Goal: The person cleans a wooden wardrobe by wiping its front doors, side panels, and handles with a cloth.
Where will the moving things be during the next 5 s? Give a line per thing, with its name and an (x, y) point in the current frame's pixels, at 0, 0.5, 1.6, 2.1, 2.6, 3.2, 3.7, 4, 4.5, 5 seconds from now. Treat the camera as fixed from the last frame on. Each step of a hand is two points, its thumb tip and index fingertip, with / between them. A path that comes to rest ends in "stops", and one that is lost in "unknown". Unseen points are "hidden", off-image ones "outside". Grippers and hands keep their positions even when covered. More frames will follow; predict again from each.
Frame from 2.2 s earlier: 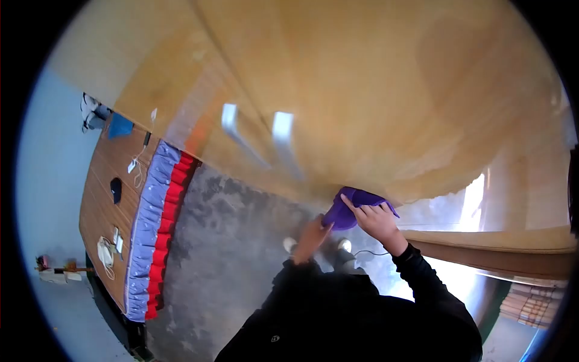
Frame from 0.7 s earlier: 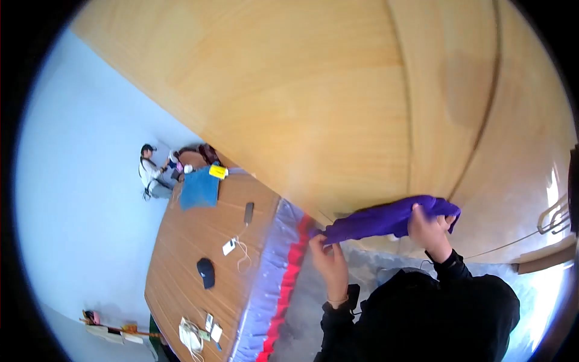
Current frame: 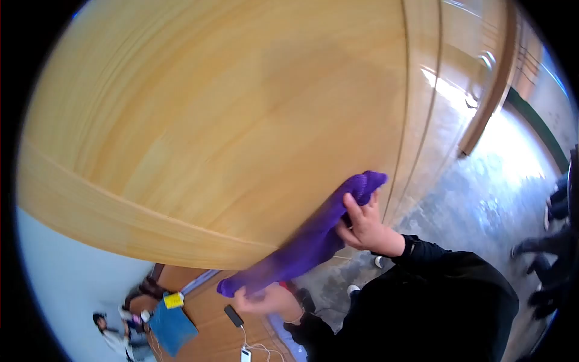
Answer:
purple cloth: (308, 243) (317, 271) (313, 262) (237, 289) (203, 240) (311, 245) (346, 263) (377, 264) (475, 216) (502, 127)
left hand: (250, 280)/(240, 285) (292, 286)/(277, 270) (307, 268)/(301, 260) (208, 294)/(170, 284) (211, 266)/(182, 239) (300, 261)/(288, 259) (324, 280)/(304, 274) (357, 286)/(341, 275) (457, 232)/(450, 214) (492, 139)/(486, 117)
right hand: (334, 220)/(335, 196) (339, 270)/(334, 250) (328, 255)/(327, 240) (337, 269)/(327, 250) (210, 234)/(177, 175) (315, 253)/(310, 240) (388, 263)/(381, 248) (424, 261)/(418, 247) (493, 231)/(504, 216) (519, 141)/(529, 128)

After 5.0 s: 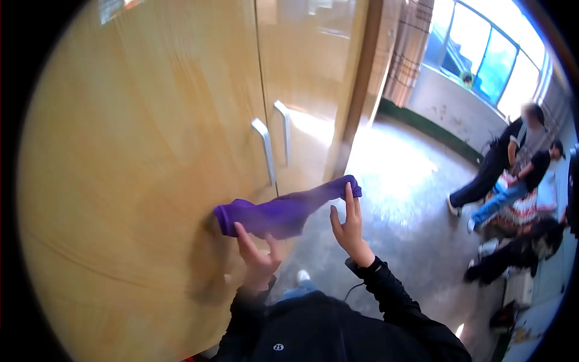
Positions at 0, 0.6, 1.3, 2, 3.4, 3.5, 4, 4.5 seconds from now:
purple cloth: (285, 211) (282, 142) (274, 177) (297, 127) (333, 218) (337, 237) (357, 297) (338, 143)
left hand: (267, 235)/(235, 221) (282, 155)/(254, 149) (275, 180)/(276, 169) (293, 156)/(262, 154) (344, 235)/(337, 237) (350, 255)/(343, 259) (368, 319)/(362, 323) (324, 183)/(317, 180)
right hand: (335, 207)/(349, 185) (294, 129)/(289, 107) (282, 172)/(280, 169) (302, 97)/(317, 72) (329, 197)/(318, 193) (338, 208)/(326, 205) (349, 257)/(335, 254) (341, 117)/(335, 99)

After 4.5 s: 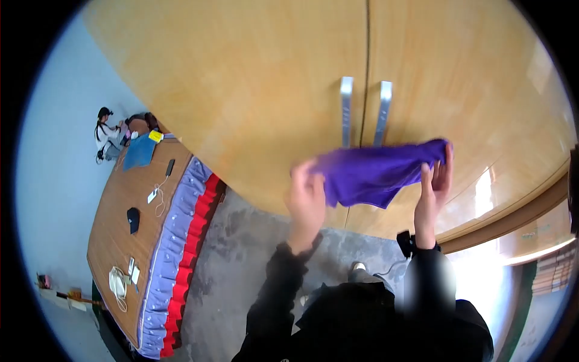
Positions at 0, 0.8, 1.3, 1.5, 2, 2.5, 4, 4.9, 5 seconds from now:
purple cloth: (378, 172) (353, 131) (351, 170) (362, 173) (344, 94) (355, 128) (426, 113) (457, 185) (437, 187)
left hand: (315, 174)/(311, 162) (351, 140)/(334, 132) (346, 183)/(339, 166) (338, 187)/(328, 164) (355, 111)/(353, 81) (362, 135)/(346, 121) (403, 133)/(393, 102) (446, 191)/(450, 186) (435, 188)/(440, 180)
right hand: (424, 164)/(445, 144) (362, 138)/(360, 125) (375, 190)/(383, 174) (394, 192)/(410, 178) (364, 95)/(379, 76) (362, 122)/(369, 104) (459, 102)/(483, 87) (479, 180)/(495, 175) (455, 192)/(471, 186)

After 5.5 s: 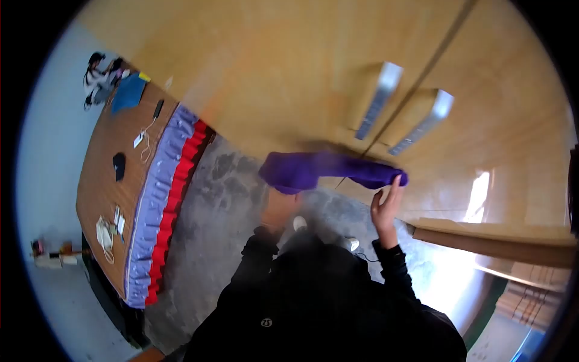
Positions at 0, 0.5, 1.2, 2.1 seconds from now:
purple cloth: (324, 167) (287, 198) (201, 338) outside
left hand: (297, 190)/(300, 176) (277, 219)/(270, 207) (202, 357)/(199, 358) outside
right hand: (381, 192)/(397, 175) (341, 194)/(346, 169) (194, 308)/(191, 303) (127, 349)/(127, 347)

